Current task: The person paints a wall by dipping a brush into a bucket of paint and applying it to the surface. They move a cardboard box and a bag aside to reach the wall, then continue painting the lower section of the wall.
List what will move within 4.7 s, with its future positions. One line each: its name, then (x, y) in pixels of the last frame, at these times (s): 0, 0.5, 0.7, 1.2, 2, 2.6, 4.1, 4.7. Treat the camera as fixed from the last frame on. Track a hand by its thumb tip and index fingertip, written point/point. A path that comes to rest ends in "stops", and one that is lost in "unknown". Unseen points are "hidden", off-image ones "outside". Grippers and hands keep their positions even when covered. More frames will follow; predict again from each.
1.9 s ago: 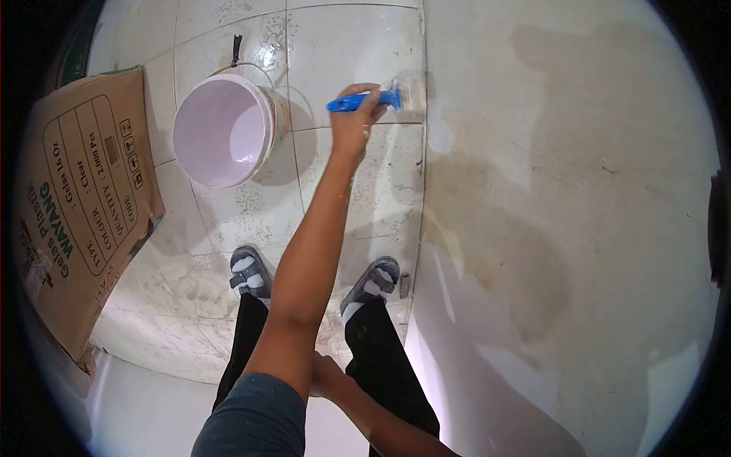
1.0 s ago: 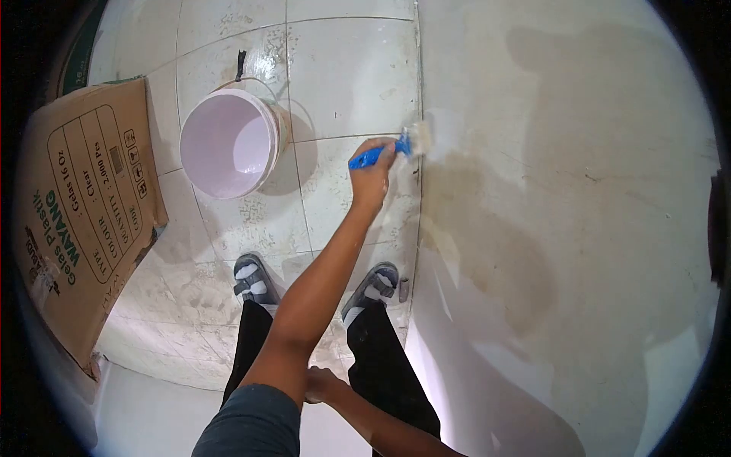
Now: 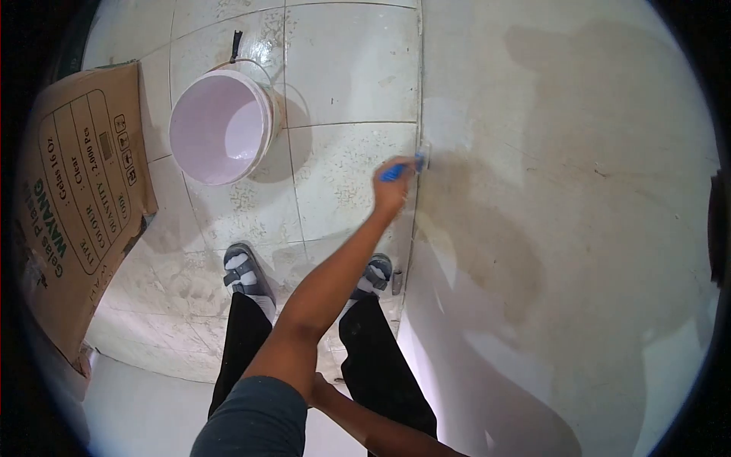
paintbrush with blue handle: (411, 165) (403, 162) (411, 166) (422, 173) (395, 197) (382, 203) (422, 189) (399, 179)
left hand: (414, 169)/(414, 168) (400, 167)/(399, 165) (410, 174)/(415, 171) (423, 177)/(426, 178) (396, 198)/(393, 200) (386, 207)/(384, 208) (424, 198)/(429, 197) (399, 184)/(399, 181)
right hand: (292, 391)/(283, 385) (280, 383)/(274, 372) (278, 385)/(274, 373) (278, 389)/(277, 382) (337, 399)/(333, 402) (331, 411)/(329, 409) (305, 404)/(303, 404) (290, 398)/(291, 395)

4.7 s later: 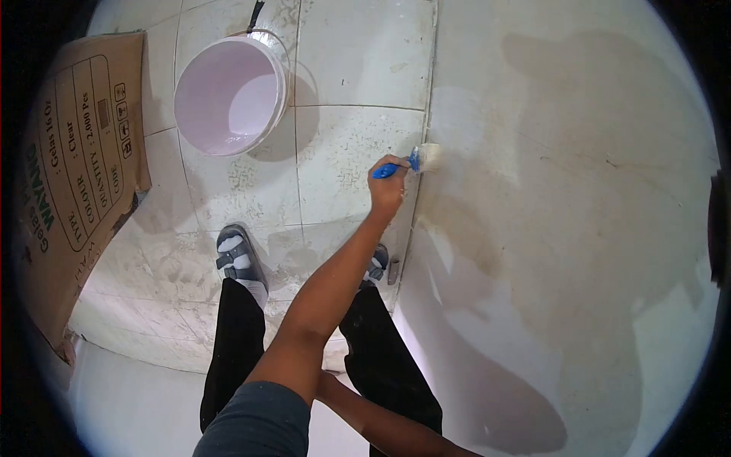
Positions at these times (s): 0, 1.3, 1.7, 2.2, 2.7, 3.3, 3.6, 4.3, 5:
paintbrush with blue handle: (408, 163) (439, 90) (447, 90) (459, 109) (455, 135) (414, 127) (462, 163) (420, 163) (408, 195)
left hand: (407, 168)/(408, 165) (435, 92)/(440, 94) (454, 102)/(456, 101) (458, 119)/(463, 119) (448, 133)/(450, 138) (419, 124)/(414, 141) (459, 162)/(463, 167) (422, 173)/(425, 171) (415, 198)/(415, 206)
right hand: (283, 389)/(284, 386) (283, 390)/(282, 381) (285, 389)/(284, 377) (269, 374)/(263, 362) (277, 389)/(275, 377) (271, 391)/(277, 386) (282, 397)/(286, 390) (279, 382)/(283, 381) (274, 393)/(279, 390)

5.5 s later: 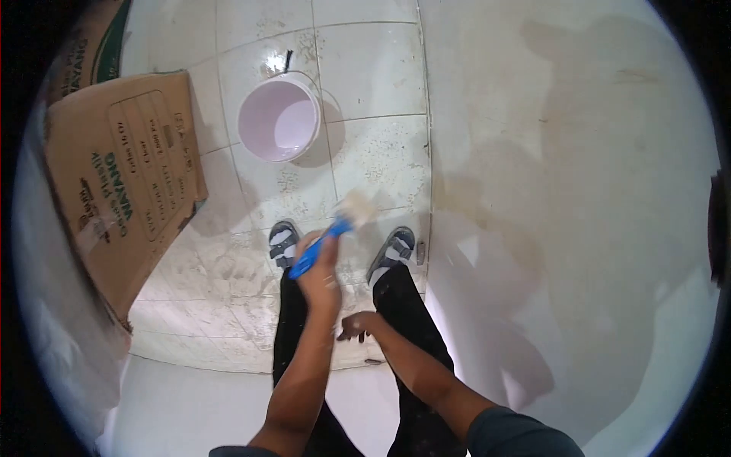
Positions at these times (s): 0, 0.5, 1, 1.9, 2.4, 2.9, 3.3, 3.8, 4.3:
paintbrush with blue handle: (331, 234) (269, 366) (270, 364) (275, 360) (288, 366) (293, 364) (256, 356) (246, 250) (275, 196)
pale pink paint bucket: (280, 118) (280, 118) (281, 118) (291, 194) stops
small dark gray block: (420, 252) (420, 252) (420, 252) (420, 252) (427, 250) (314, 246) (219, 240) (193, 228) (193, 228)
left hand: (328, 243)/(322, 235) (254, 379)/(258, 374) (261, 367)/(263, 366) (263, 367)/(265, 364) (275, 375)/(277, 373) (285, 373)/(283, 370) (241, 368)/(245, 357) (235, 255)/(236, 246) (278, 198)/(273, 192)
right hand: (337, 343)/(346, 340) (304, 165)/(318, 165) (287, 150)/(302, 142) (304, 238)/(317, 223) (415, 254)/(422, 248) (388, 263)/(389, 260) (275, 304)/(274, 289) (313, 347)/(315, 337) (302, 344)/(305, 332)

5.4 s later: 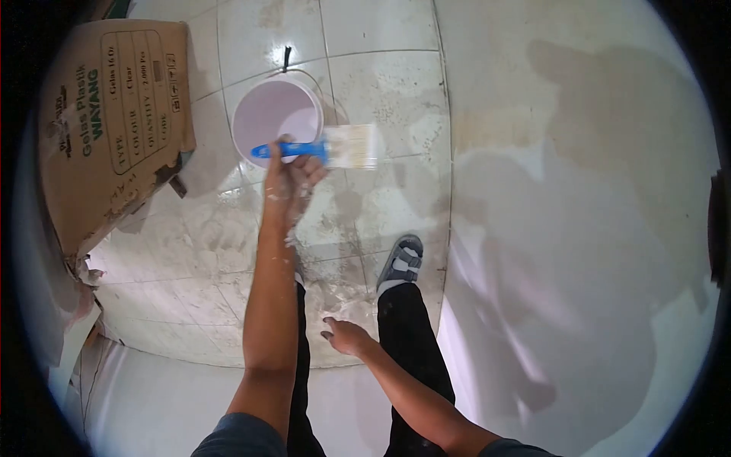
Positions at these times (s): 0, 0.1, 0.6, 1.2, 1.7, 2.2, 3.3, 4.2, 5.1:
paintbrush with blue handle: (315, 150) (361, 152) (435, 132) (421, 119) (435, 114) (469, 127) (444, 147) (471, 143) (432, 143)
left hand: (270, 144)/(294, 138) (324, 140)/(343, 140) (431, 129)/(424, 124) (419, 118)/(415, 115) (438, 115)/(439, 115) (468, 134)/(468, 134) (449, 154)/(450, 153) (463, 144)/(456, 147) (429, 144)/(426, 142)
right hand: (323, 332)/(327, 321) (317, 339)/(319, 327) (319, 346)/(314, 333) (319, 346)/(318, 331) (312, 344)/(308, 331) (321, 346)/(322, 342) (311, 340)/(304, 336) (318, 349)/(314, 335) (309, 343)/(300, 333)

